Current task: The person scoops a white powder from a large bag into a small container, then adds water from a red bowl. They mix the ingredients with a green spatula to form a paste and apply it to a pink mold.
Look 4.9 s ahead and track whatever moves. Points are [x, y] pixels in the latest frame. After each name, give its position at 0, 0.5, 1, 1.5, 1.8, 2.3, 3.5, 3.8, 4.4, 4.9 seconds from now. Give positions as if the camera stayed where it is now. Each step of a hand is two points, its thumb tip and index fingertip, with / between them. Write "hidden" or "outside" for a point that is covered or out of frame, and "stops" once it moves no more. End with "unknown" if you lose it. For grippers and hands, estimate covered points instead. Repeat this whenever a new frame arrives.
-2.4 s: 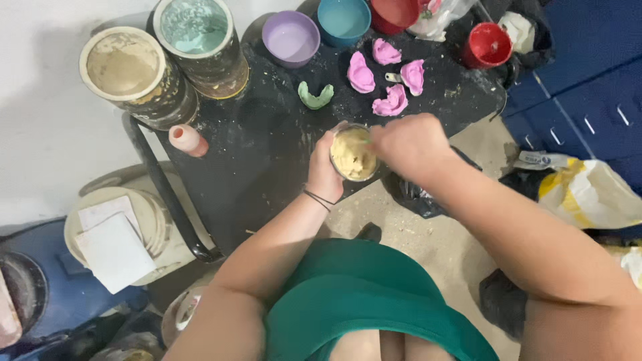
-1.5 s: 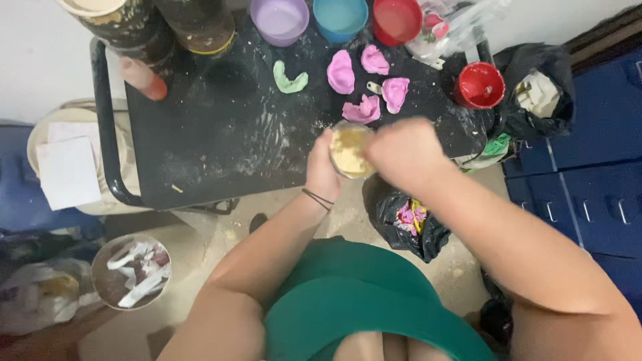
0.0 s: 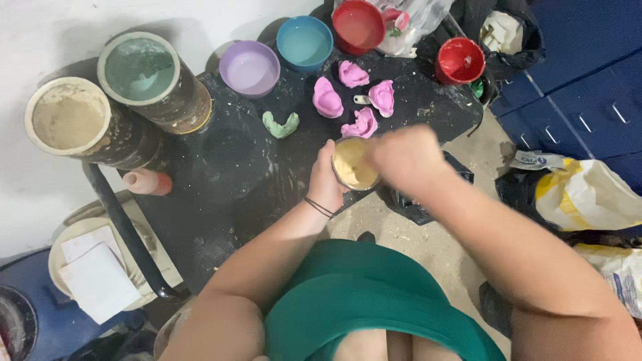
small mixing cup of yellow paste: [355, 163] [350, 160] [354, 163] [365, 168] [366, 169] [365, 169] [374, 172] [368, 172] [372, 176] [355, 175]
green spatula: hidden hidden [378, 162] [383, 153] [386, 154] hidden [398, 178] [423, 180] [423, 176] [418, 176]
left hand: [335, 140]/[349, 146] [326, 137]/[336, 141] [328, 139]/[341, 143] [340, 145]/[352, 148] [344, 145]/[356, 148] [345, 145]/[356, 149] [346, 145]/[359, 144] [340, 147]/[358, 147] [342, 152]/[358, 149] [319, 152]/[338, 144]
right hand: [382, 150]/[385, 160] [381, 173]/[387, 179] [392, 164]/[406, 170] [391, 155]/[406, 153] [396, 155]/[411, 156] [394, 164]/[401, 174] [414, 179]/[412, 199] [440, 186]/[437, 202] [430, 185]/[429, 187] [443, 190]/[435, 172]

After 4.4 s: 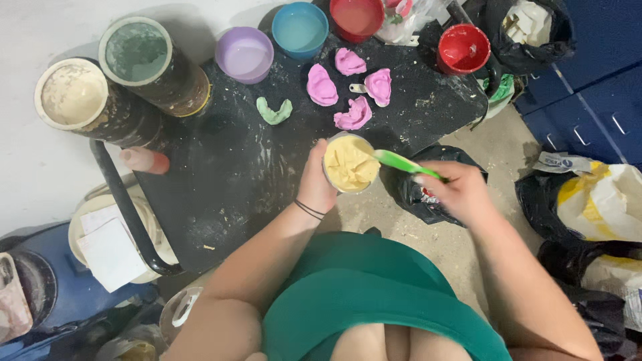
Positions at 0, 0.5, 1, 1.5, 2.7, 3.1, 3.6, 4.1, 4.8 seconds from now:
small mixing cup of yellow paste: [351, 162] [335, 161] [352, 154] [355, 162] stops
green spatula: [406, 165] [405, 167] [402, 147] [422, 151] [441, 139] [432, 155] [435, 143] [418, 140] [379, 166]
pink dental mold: [349, 62] [349, 62] [349, 62] [349, 62] [381, 139] [375, 167] [353, 158] [312, 155] [328, 168]
left hand: [326, 139]/[345, 137] [303, 138]/[326, 132] [334, 161]/[330, 139] [342, 110]/[334, 82] [381, 158]/[384, 103] [374, 188]/[377, 127] [369, 177]/[355, 125] [326, 175]/[300, 132] [344, 186]/[320, 151]
right hand: [413, 175]/[413, 177] [431, 182]/[422, 163] [397, 164]/[388, 167] [415, 165]/[404, 168] [407, 159]/[412, 161] [394, 180]/[406, 180] [410, 170]/[409, 173] [427, 156]/[440, 148] [381, 173]/[380, 167]

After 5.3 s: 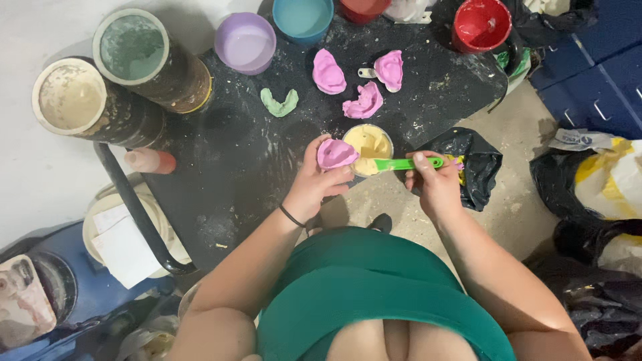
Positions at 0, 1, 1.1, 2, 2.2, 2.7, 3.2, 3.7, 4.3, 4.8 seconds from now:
green spatula: [399, 164] [413, 171] [421, 171] [407, 157] [401, 156] stops
pink dental mold: [336, 154] [368, 147] [368, 147] [349, 163] [349, 163] [350, 170] [350, 166] stops
left hand: [352, 168]/[327, 138] [382, 173]/[360, 118] [380, 175]/[360, 119] [358, 182]/[340, 139] [358, 181]/[340, 140] [359, 188]/[341, 146] [359, 185]/[342, 143] stops
right hand: [415, 154]/[410, 156] [419, 193]/[422, 173] [431, 197]/[435, 177] [406, 159]/[408, 154] [399, 154]/[400, 151] [397, 157]/[396, 154] stops

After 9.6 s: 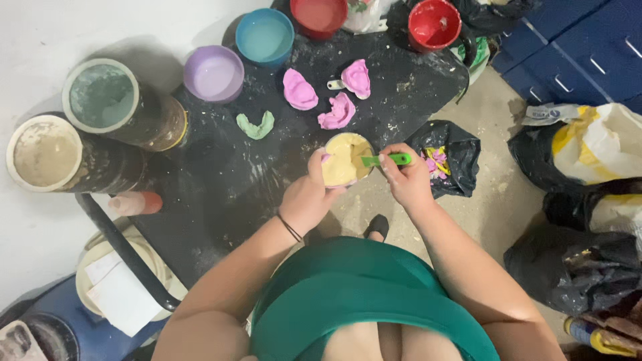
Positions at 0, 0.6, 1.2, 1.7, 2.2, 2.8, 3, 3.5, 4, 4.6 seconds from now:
green spatula: [383, 160] [383, 159] [383, 160] [382, 158] [383, 160] [380, 162] [384, 162] [381, 168] [384, 163] [382, 179]
pink dental mold: [338, 171] [336, 168] [337, 170] [335, 169] [337, 171] [336, 171] [325, 164] [329, 158] [325, 156] [338, 158]
left hand: [342, 188]/[323, 155] [344, 186]/[323, 152] [344, 186]/[321, 149] [341, 185]/[319, 151] [343, 188]/[321, 153] [342, 189]/[322, 153] [332, 183]/[306, 141] [338, 170]/[311, 140] [335, 172]/[305, 135] [351, 180]/[327, 135]
right hand: [381, 158]/[382, 156] [381, 156]/[383, 154] [382, 158]/[383, 157] [382, 156]/[383, 156] [383, 157]/[384, 155] [379, 161]/[379, 158] [382, 166]/[383, 158] [382, 168]/[378, 161] [405, 158]/[392, 157] [385, 198]/[387, 180]

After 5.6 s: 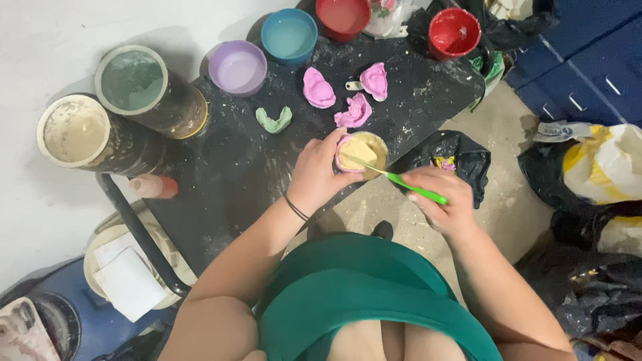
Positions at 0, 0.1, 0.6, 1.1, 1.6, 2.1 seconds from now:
green spatula: [396, 178] [400, 177] [412, 159] [389, 174] [418, 159] [391, 172]
pink dental mold: [354, 154] [353, 154] [337, 144] [340, 150] [344, 149] [355, 155]
left hand: [367, 179]/[345, 131] [364, 179]/[343, 130] [345, 163]/[321, 118] [349, 170]/[322, 131] [351, 170]/[328, 123] [366, 176]/[342, 130]
right hand: [402, 193]/[401, 179] [410, 193]/[409, 177] [425, 167]/[423, 158] [393, 174]/[389, 167] [445, 162]/[436, 155] [398, 190]/[395, 176]

